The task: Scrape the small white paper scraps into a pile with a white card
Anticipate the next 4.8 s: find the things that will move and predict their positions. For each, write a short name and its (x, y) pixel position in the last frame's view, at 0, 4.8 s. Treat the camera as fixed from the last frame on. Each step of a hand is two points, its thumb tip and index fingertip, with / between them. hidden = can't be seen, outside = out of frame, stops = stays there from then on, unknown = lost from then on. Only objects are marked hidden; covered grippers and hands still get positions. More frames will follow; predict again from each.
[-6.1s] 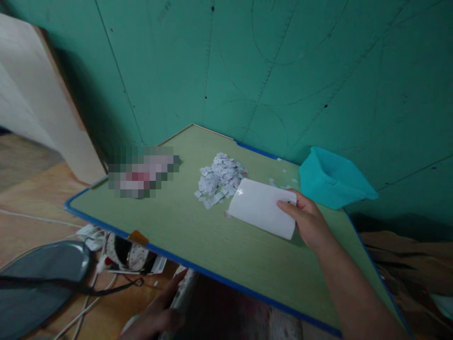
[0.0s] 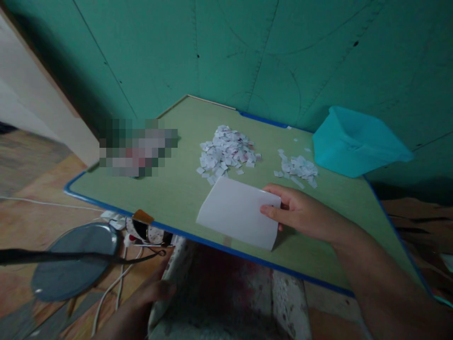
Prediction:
white card: (239, 213) (294, 155)
left hand: (174, 286)/(185, 248) (187, 288)/(192, 258)
right hand: (260, 210)/(256, 207) (315, 147)/(317, 141)

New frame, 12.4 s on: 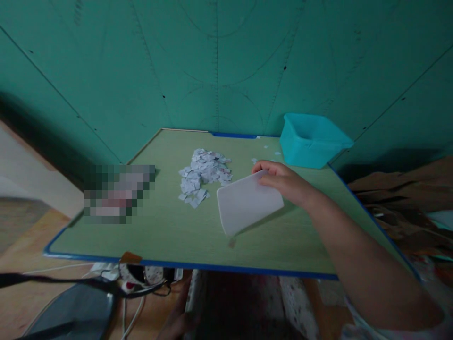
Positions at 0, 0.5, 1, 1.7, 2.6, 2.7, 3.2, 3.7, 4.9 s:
white card: (248, 203) (232, 225) (229, 233) (233, 216) (229, 210) (230, 213) (227, 237) (239, 186) (231, 206)
small pink paper scrap: (231, 244) (227, 257) (229, 259) (241, 264) hidden hidden hidden hidden hidden
left hand: (194, 313)/(191, 287) (194, 311)/(190, 283) (191, 311)/(186, 286) (191, 309)/(188, 281) (193, 307)/(191, 282) (193, 306)/(191, 282) (195, 309)/(193, 280) (194, 310)/(193, 277) (197, 299)/(195, 281)
right hand: (260, 181)/(255, 178) (249, 210)/(243, 205) (250, 221)/(246, 215) (253, 211)/(248, 205) (253, 207)/(247, 200) (252, 211)/(247, 203) (248, 228)/(243, 222) (259, 178)/(257, 175) (248, 193)/(247, 190)

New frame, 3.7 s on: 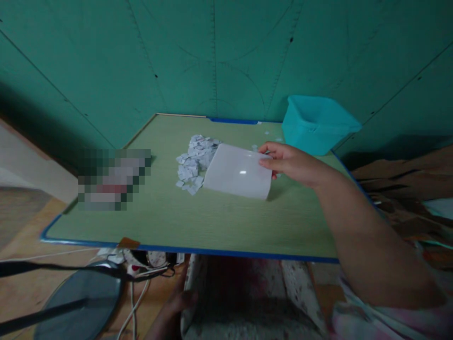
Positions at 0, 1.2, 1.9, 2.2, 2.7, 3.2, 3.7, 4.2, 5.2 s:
white card: (239, 172) (230, 192) (228, 211) (229, 214) (229, 223) (230, 225) (223, 194) (256, 155) (268, 162)
small pink paper scrap: hidden hidden (230, 178) (230, 178) (230, 178) (230, 178) (231, 178) (232, 178) (214, 209)
left hand: (194, 290)/(194, 261) (197, 280)/(196, 264) (192, 295)/(193, 273) (192, 297)/(196, 272) (197, 297)/(200, 267) (196, 297)/(198, 259) (197, 292)/(188, 254) (197, 292)/(185, 257) (183, 282)/(185, 284)
right hand: (260, 163)/(257, 160) (248, 179)/(247, 176) (247, 198)/(243, 194) (248, 201)/(245, 198) (251, 213)/(249, 208) (255, 221)/(253, 215) (252, 184)/(250, 179) (273, 145)/(273, 144) (281, 149)/(281, 149)

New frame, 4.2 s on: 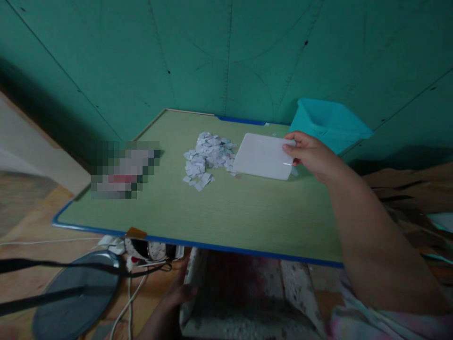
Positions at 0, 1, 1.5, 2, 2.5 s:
white card: (264, 156) (275, 163) (272, 164) (277, 159) (286, 165)
small pink paper scrap: (238, 177) (218, 207) stops
left hand: (197, 286)/(186, 252) (185, 276)/(186, 277) (187, 273)/(191, 272) (195, 286)/(195, 261) (196, 282)/(195, 265)
right hand: (282, 147)/(281, 145) (289, 151)/(289, 151) (290, 157)/(288, 156) (295, 153)/(294, 151) (305, 154)/(303, 153)

